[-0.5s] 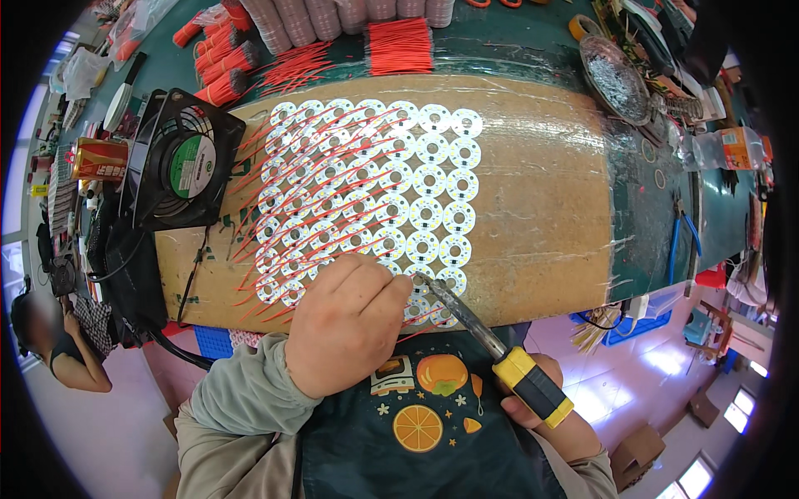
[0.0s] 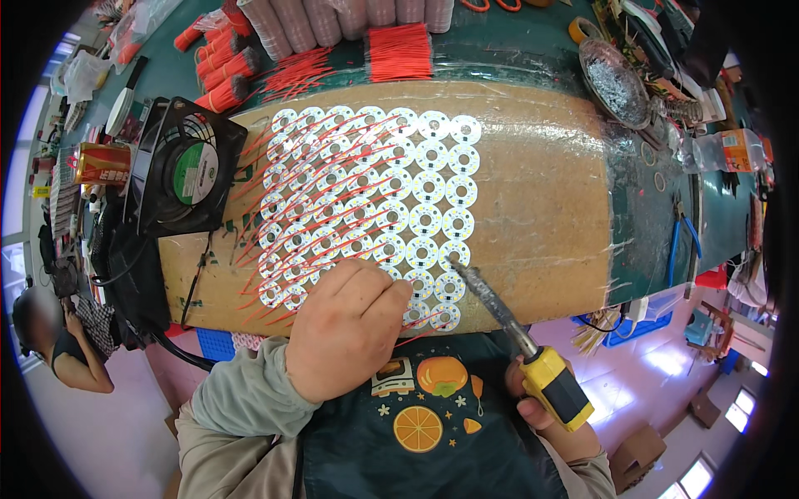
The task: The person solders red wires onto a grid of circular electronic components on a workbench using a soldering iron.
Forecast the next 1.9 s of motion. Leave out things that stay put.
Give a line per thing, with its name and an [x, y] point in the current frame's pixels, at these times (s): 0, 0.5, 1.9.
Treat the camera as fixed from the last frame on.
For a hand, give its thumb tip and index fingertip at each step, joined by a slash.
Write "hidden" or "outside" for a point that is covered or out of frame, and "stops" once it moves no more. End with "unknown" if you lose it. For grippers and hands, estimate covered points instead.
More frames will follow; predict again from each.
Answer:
yellow and black soldering gun: [539, 366] [614, 260] [613, 255]
right hand: [509, 407]/[512, 377] [590, 330]/[575, 260] [589, 324]/[573, 256]

